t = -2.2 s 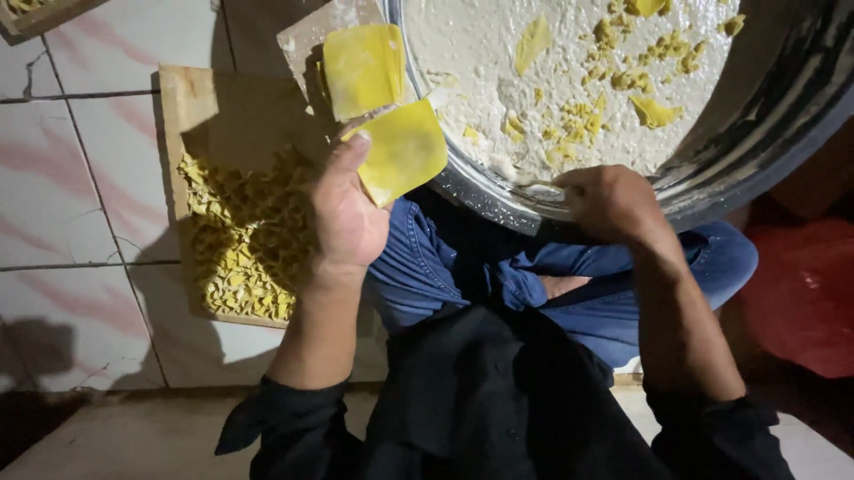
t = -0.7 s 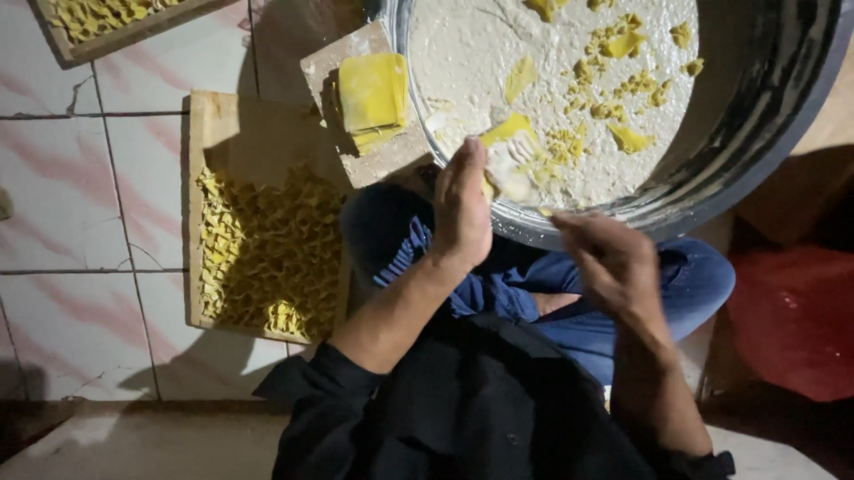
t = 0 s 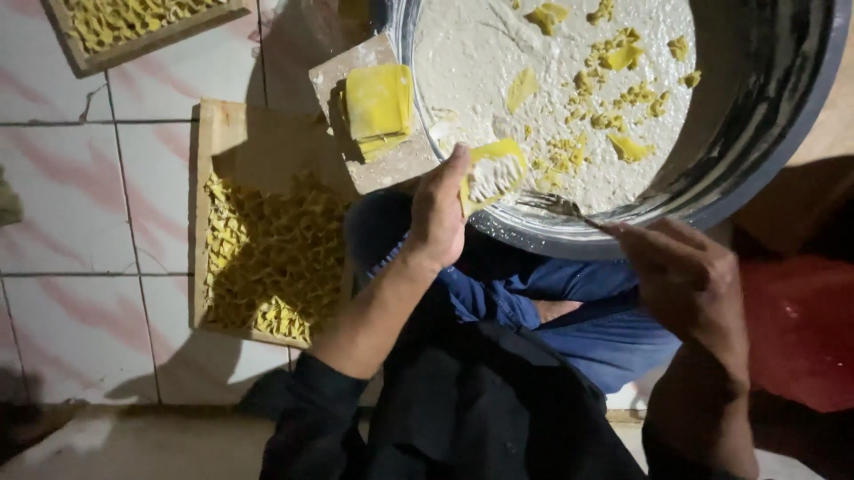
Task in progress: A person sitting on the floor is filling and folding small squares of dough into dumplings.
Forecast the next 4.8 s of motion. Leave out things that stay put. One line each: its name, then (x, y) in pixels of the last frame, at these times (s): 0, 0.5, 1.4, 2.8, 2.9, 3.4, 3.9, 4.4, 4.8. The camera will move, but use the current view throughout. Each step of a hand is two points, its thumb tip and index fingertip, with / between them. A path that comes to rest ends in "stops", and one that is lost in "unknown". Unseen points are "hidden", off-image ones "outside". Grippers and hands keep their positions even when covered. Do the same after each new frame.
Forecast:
metal fork: (576, 213) (567, 216) (542, 223) (630, 220) (643, 216) (613, 238) (587, 223) (585, 170) (574, 161)
yellow dough wrapper: (492, 175) (502, 209) (507, 170) (549, 212) (556, 216) (563, 229) (535, 253) (304, 186) hidden
left hand: (460, 151)/(495, 168) (488, 173)/(501, 172) (465, 156)/(494, 149) (509, 258)/(526, 198) (526, 255)/(529, 199) (547, 236)/(548, 229) (522, 252)/(532, 235) (307, 198)/(301, 192) (345, 191)/(344, 196)
right hand: (618, 240)/(611, 228) (614, 234)/(605, 228) (562, 247)/(553, 244) (567, 227)/(602, 241) (578, 226)/(614, 220) (586, 282)/(601, 261) (539, 257)/(582, 242) (566, 199)/(590, 174) (555, 201)/(579, 175)

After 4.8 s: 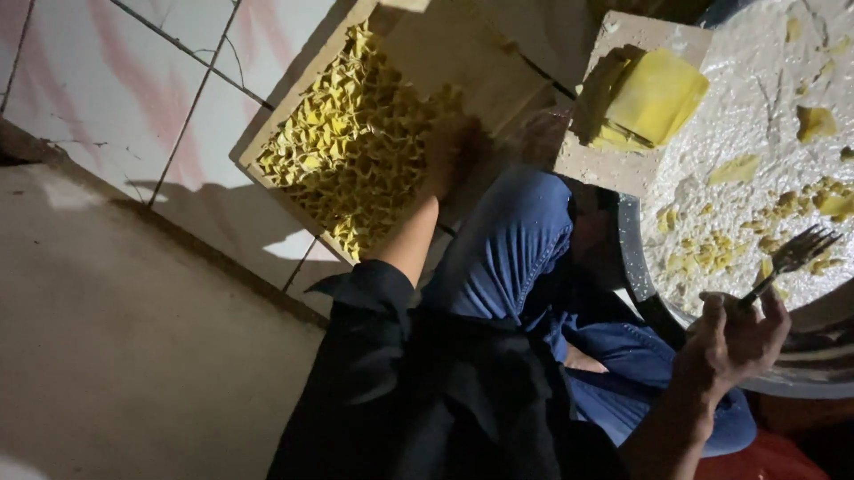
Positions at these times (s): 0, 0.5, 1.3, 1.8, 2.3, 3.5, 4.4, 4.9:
metal fork: (771, 276) (766, 275) (755, 266) (741, 267) (738, 265) (771, 100) (687, 275) (671, 278)
yellow dough wrapper: (659, 95) (659, 95) (659, 95) (659, 95) (663, 103) (663, 37) (755, 183) (725, 184)
left hand: (477, 132)/(470, 135) (458, 104)/(411, 102) (434, 139)/(420, 104) (425, 102)/(418, 114) (624, 126)/(635, 105) (654, 24)/(653, 28) (759, 168)/(748, 158) (728, 144)/(726, 145)
right hand: (717, 295)/(762, 290) (713, 295)/(745, 292) (712, 294)/(733, 287) (704, 297)/(729, 291) (699, 297)/(726, 293) (736, 133)/(728, 138) (702, 297)/(679, 282) (689, 303)/(670, 285)

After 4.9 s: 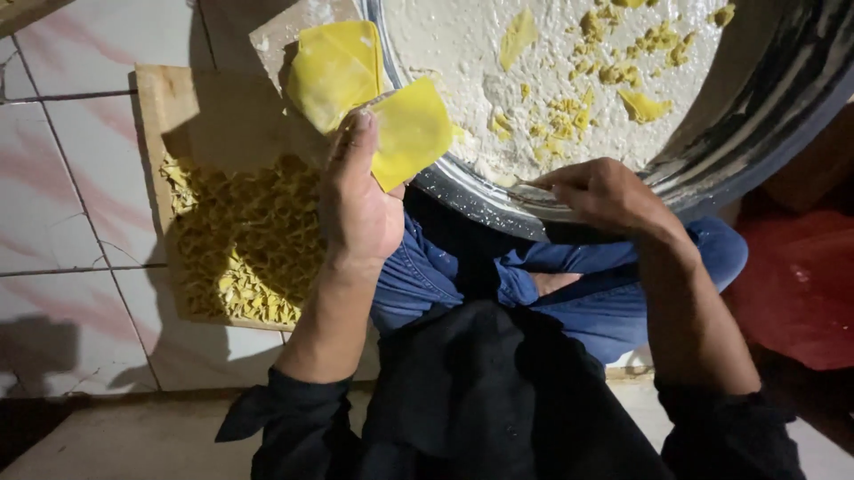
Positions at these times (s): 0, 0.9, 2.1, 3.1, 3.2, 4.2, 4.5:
metal fork: (531, 184) (549, 193) (576, 177) (580, 183) (551, 203) (694, 207) (689, 234)
yellow dough wrapper: (407, 131) (516, 143) (459, 150) (478, 145) (505, 160) (571, 229) (597, 243)
left hand: (359, 110)/(383, 97) (473, 139)/(501, 135) (430, 133)/(451, 128) (436, 130)/(466, 115) (464, 145)/(492, 129) (556, 291)/(560, 221) (579, 261)/(580, 251)
right hand: (557, 198)/(539, 188) (581, 229)/(565, 217) (624, 183)/(604, 185) (591, 223)/(592, 211) (585, 237)/(572, 216) (606, 237)/(647, 204) (607, 254)/(626, 239)

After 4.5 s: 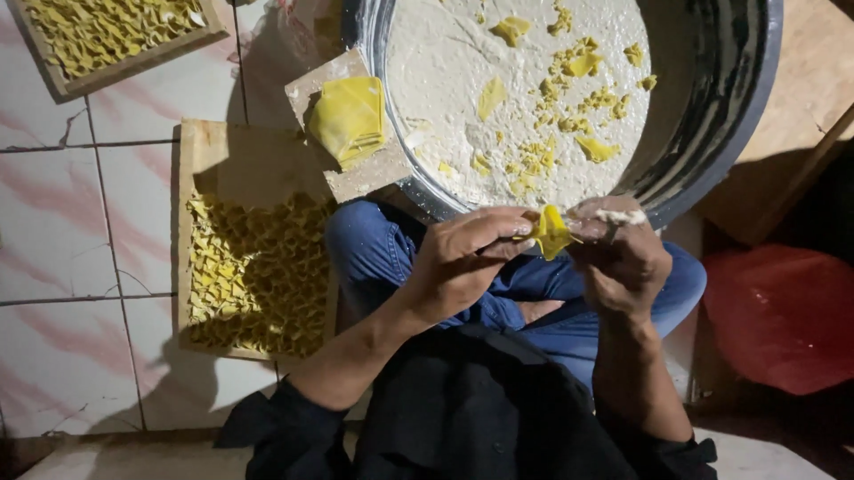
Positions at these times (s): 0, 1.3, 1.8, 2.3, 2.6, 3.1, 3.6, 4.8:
metal fork: (619, 219) (556, 170) (554, 168) (551, 170) (547, 173) (421, 104) (380, 69) (530, 206)
yellow dough wrapper: (347, 116) (347, 116) (347, 116) (361, 108) (356, 110) (349, 115) (263, 115) (423, 166)
left hand: (533, 236)/(533, 227) (269, 186)/(261, 177) (247, 203)/(248, 201) (367, 134)/(346, 132) (343, 120)/(337, 152) (337, 116)/(334, 134) (222, 102)/(251, 102) (398, 156)/(411, 154)
right hand: (560, 240)/(574, 228) (541, 203)/(560, 178) (542, 208)/(558, 187) (536, 210)/(551, 193) (533, 214)/(551, 191) (421, 142)/(414, 141) (393, 113)/(382, 113) (555, 217)/(541, 206)

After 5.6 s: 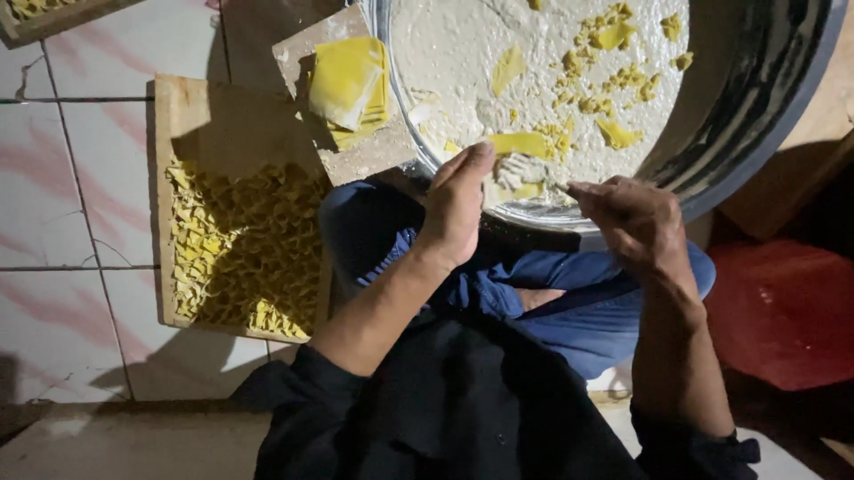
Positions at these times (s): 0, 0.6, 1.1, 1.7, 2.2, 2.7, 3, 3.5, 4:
metal fork: (558, 185) (584, 171) (552, 192) (546, 185) (557, 193) (567, 192) (538, 207) (563, 215) (531, 189)
yellow dough wrapper: (518, 167) (482, 153) (462, 160) (483, 156) (500, 164) (492, 174) (487, 156) (470, 151) (451, 154)
left hand: (486, 140)/(516, 151) (454, 135)/(484, 131) (435, 138)/(448, 131) (452, 134)/(477, 131) (471, 143)/(502, 144) (467, 150)/(459, 192) (454, 140)/(484, 131) (444, 132)/(477, 143) (424, 151)/(438, 160)
right hand: (577, 202)/(570, 205) (617, 202)/(607, 193) (580, 202)/(566, 206) (568, 212)/(564, 205) (595, 220)/(598, 208) (607, 210)/(600, 203) (570, 231)/(558, 219) (602, 240)/(592, 229) (547, 198)/(539, 198)

